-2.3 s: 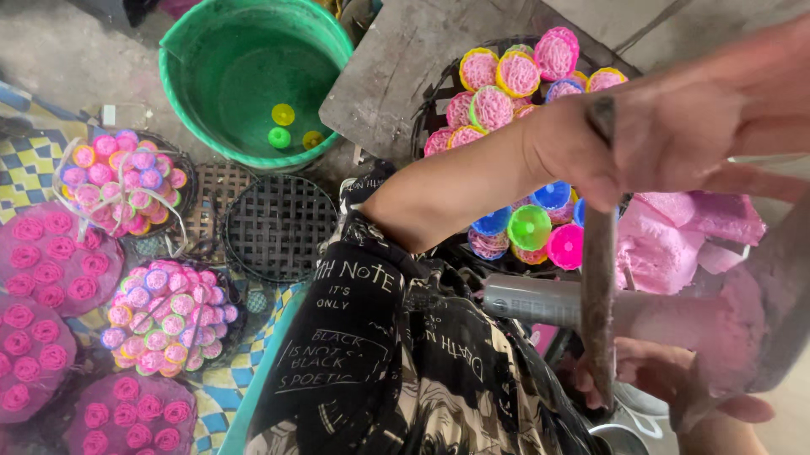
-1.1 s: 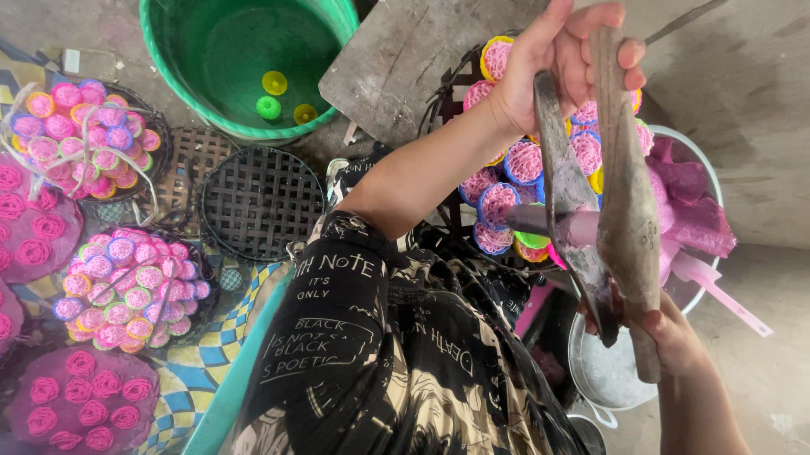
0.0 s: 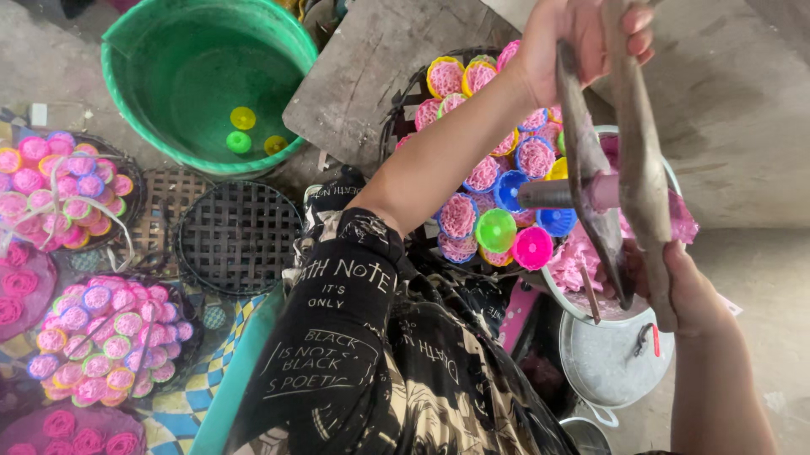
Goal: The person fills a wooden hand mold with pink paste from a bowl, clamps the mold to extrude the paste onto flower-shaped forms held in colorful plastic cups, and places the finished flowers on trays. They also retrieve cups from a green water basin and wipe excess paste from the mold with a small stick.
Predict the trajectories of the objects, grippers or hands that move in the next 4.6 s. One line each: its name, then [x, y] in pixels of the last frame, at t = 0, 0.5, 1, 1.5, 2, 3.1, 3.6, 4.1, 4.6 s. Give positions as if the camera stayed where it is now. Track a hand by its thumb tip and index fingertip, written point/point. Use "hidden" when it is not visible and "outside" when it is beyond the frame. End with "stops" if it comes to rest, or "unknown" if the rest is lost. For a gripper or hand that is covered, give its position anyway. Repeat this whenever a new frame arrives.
wooden mold half with metal barrel: [587, 192] [556, 188] [546, 194] [548, 197] [588, 148] [443, 168] [474, 122] [423, 73] [427, 73]
wooden mold half with white plunger: [643, 187] [593, 179] [579, 188] [577, 195] [616, 148] [733, 302] [639, 220] [539, 175] [527, 170]
flat wooden paste stick: [591, 298] [591, 298] [591, 298] [591, 298] [591, 298] [591, 298] [565, 283] [551, 274] [611, 257]
left hand: outside/[637, 4] outside/[561, 0] outside/[566, 15] outside/[567, 24] [572, 157]/[579, 128] [465, 194]/[492, 165] [501, 159]/[532, 100] [440, 102]/[463, 52] [441, 112]/[453, 59]
right hand: [675, 242]/[613, 238] [628, 228]/[594, 247] [616, 242]/[592, 265] [604, 251]/[586, 272] [614, 211]/[582, 227] outside [675, 298]/[721, 294] [551, 287]/[548, 284] [616, 259]/[607, 266]

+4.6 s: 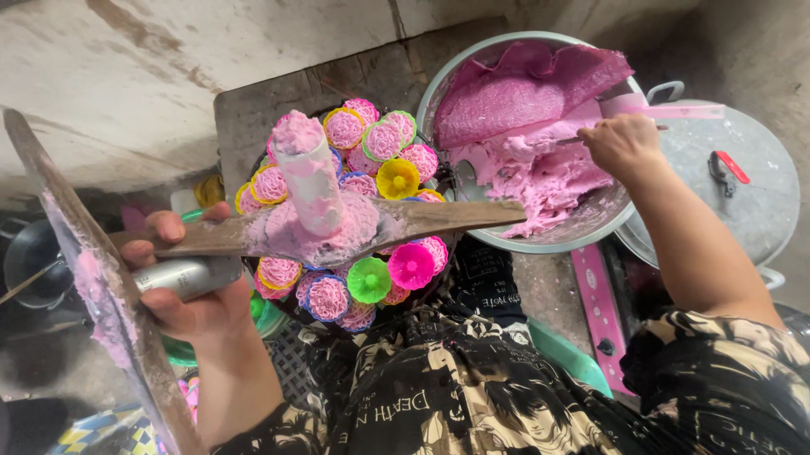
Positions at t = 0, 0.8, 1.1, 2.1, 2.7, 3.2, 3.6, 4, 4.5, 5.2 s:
wooden mold half with metal barrel: [111, 297] [115, 340] [112, 364] [190, 369] [209, 362] [242, 336] [476, 184] [540, 166] [531, 144] [542, 158]
wooden mold half with white plunger: [316, 227] [332, 260] [334, 275] [375, 312] [386, 306] [393, 295] [460, 265] [510, 242] [512, 223] [511, 229]
flat wooden paste stick: [582, 138] [539, 174] [550, 189] [589, 184] [577, 181] [617, 177] [725, 129] [736, 118] [692, 171] [710, 147]
left hand: [153, 301]/[142, 254] [174, 349]/[160, 295] [176, 369]/[161, 311] [257, 370]/[243, 313] [281, 362]/[260, 315] [306, 333]/[284, 289] [472, 201]/[468, 175] [522, 180]/[520, 158] [506, 157]/[510, 139] [529, 170]/[522, 154]
right hand: [591, 135]/[594, 144] [550, 178]/[541, 172] [554, 197]/[552, 185] [610, 182]/[614, 186] [578, 186]/[577, 181] [633, 188]/[633, 176] [757, 150]/[735, 130] [766, 125]/[756, 78] [725, 169]/[724, 147] [732, 155]/[749, 116]

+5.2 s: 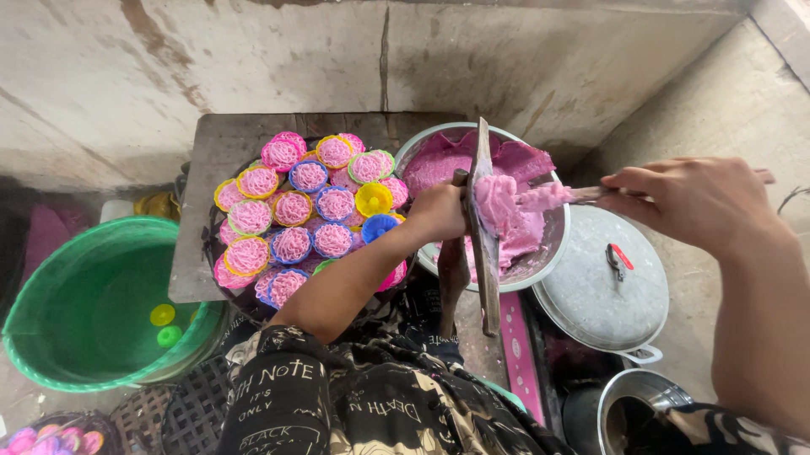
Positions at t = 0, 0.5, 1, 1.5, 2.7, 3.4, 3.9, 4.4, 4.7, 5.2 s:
wooden mold half with metal barrel: [482, 209] [470, 177] [489, 189] [469, 170] [460, 176] [460, 168] [431, 152] [359, 123] [351, 119] [324, 112]
wooden mold half with white plunger: [452, 265] [453, 241] [462, 239] [456, 238] [455, 242] [462, 249] [454, 244] [441, 221] [433, 193] [408, 191]
flat wooden paste stick: [595, 193] [618, 165] [576, 173] [611, 178] [525, 215] [544, 211] [566, 218] [521, 253] [540, 261] [532, 246]
left hand: [471, 216]/[467, 203] [452, 181]/[457, 169] [487, 199]/[474, 184] [457, 180]/[456, 161] [450, 170]/[452, 159] [455, 178]/[451, 172] [453, 166]/[456, 160] [389, 150]/[397, 133] [394, 147]/[391, 127] [372, 139]/[368, 119]
right hand: [609, 207]/[618, 184] [625, 168]/[644, 150] [586, 177]/[613, 179] [625, 180]/[637, 171] [532, 231]/[547, 219] [545, 226]/[552, 218] [569, 235]/[573, 226] [524, 266]/[528, 255] [547, 275]/[551, 262] [541, 255]/[552, 245]

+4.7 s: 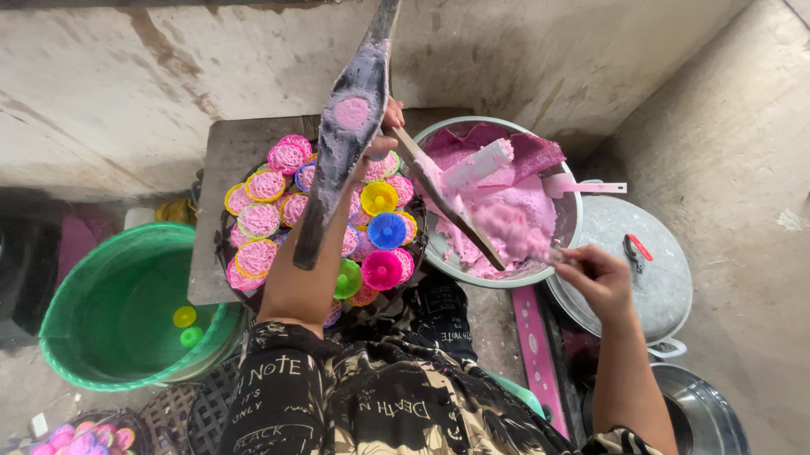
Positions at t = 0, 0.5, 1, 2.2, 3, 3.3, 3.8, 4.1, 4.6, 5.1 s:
wooden mold half with metal barrel: [351, 119] [326, 114] [220, 161] [331, 255] [373, 246] [361, 252] [361, 237] [368, 256] [367, 264] [418, 164]
wooden mold half with white plunger: [437, 190] [412, 188] [391, 260] [339, 228] [414, 192] [393, 209] [384, 202] [390, 224] [391, 239] [448, 138]
flat wooden paste stick: [552, 255] [549, 239] hidden hidden hidden hidden hidden hidden hidden [506, 267]
left hand: [395, 145]/[391, 125] [375, 138]/[370, 118] [301, 203]/[295, 163] [332, 281]/[322, 259] [238, 89]/[307, 64] [218, 119]/[268, 87] [206, 115]/[244, 118] [208, 137]/[253, 118] [216, 141]/[262, 126] unknown
right hand: [559, 269]/[563, 256] [551, 249]/[562, 239] [496, 261]/[400, 280] [365, 309]/[336, 233] [496, 227]/[454, 285] [471, 239]/[446, 284] [474, 234]/[460, 255] [479, 257]/[476, 281] [473, 273]/[467, 285] [498, 170]/[478, 207]

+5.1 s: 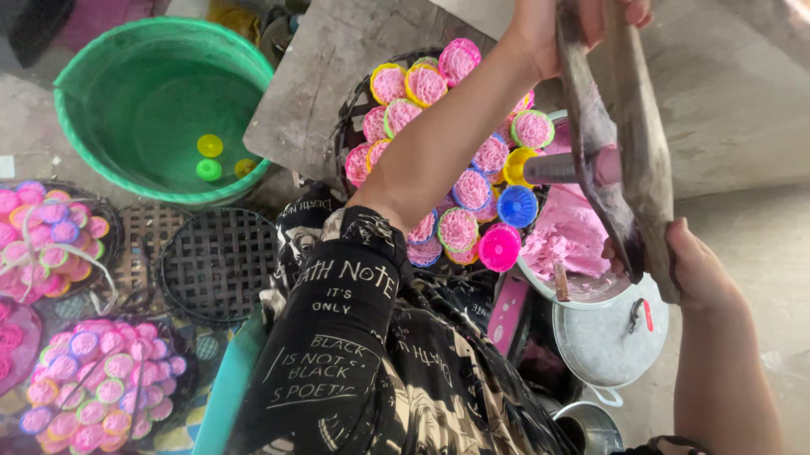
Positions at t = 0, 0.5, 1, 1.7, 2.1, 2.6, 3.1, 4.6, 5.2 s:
wooden mold half with metal barrel: [592, 164] [557, 169] [565, 169] [563, 172] [617, 164] [654, 233] [475, 203] [433, 169] [481, 148]
wooden mold half with white plunger: [645, 162] [591, 161] [595, 166] [591, 166] [645, 163] [723, 278] [697, 368] [610, 222] [581, 207]
flat wooden paste stick: [561, 281] [561, 281] [561, 281] [561, 281] [561, 281] [561, 281] [561, 281] [561, 281] [586, 289]
right hand: [680, 224]/[619, 235] [622, 209]/[594, 230] [624, 216]/[605, 240] [615, 220]/[594, 238] [636, 236]/[596, 236] [665, 267]/[730, 260] [725, 330]/[738, 325] [644, 276]/[697, 248] [585, 288]/[591, 306]

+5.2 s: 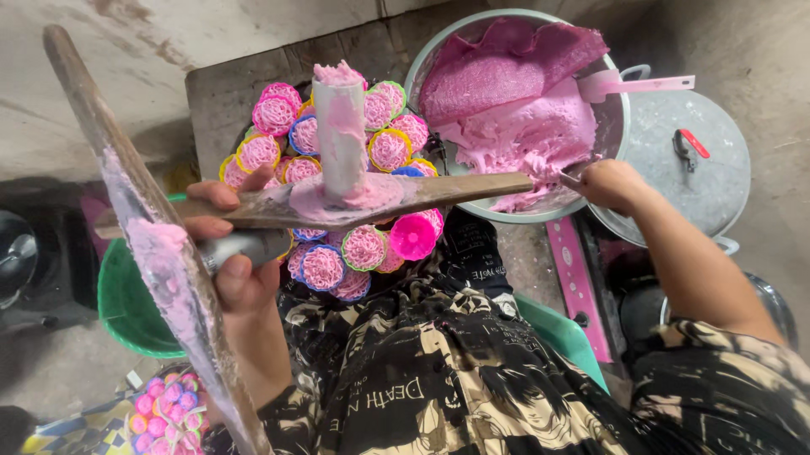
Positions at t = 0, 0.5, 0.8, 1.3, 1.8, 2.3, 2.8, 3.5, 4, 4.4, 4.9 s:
wooden mold half with metal barrel: [167, 259] [265, 188] [275, 169] [274, 169] [267, 204] [447, 132] [526, 127] [510, 109] [534, 133] [505, 107] [534, 129]
wooden mold half with white plunger: [348, 200] [399, 157] [409, 140] [413, 140] [411, 167] [485, 197] [497, 170] [492, 167] [503, 187] [520, 178] [502, 178]
flat wooden paste stick: [570, 179] [573, 137] [529, 137] [545, 144] [544, 176] [662, 110] [693, 108] [766, 80] [652, 119] [714, 77] [656, 106]
left hand: [248, 254]/[222, 228] [348, 190]/[320, 159] [356, 174]/[331, 145] [359, 170]/[333, 141] [356, 196]/[329, 167] [458, 161]/[446, 122] [513, 134]/[512, 110] [502, 118]/[494, 107] [521, 133]/[514, 119] [511, 112]/[510, 97] [524, 133]/[516, 118]
right hand: [570, 178]/[591, 190] [577, 136]/[575, 143] [536, 137]/[526, 141] [553, 144]/[545, 142] [547, 177]/[543, 172] [695, 122]/[665, 138] [702, 126]/[692, 94] [766, 89]/[804, 71] [653, 118]/[648, 113] [702, 89]/[739, 69] [649, 116]/[665, 99]

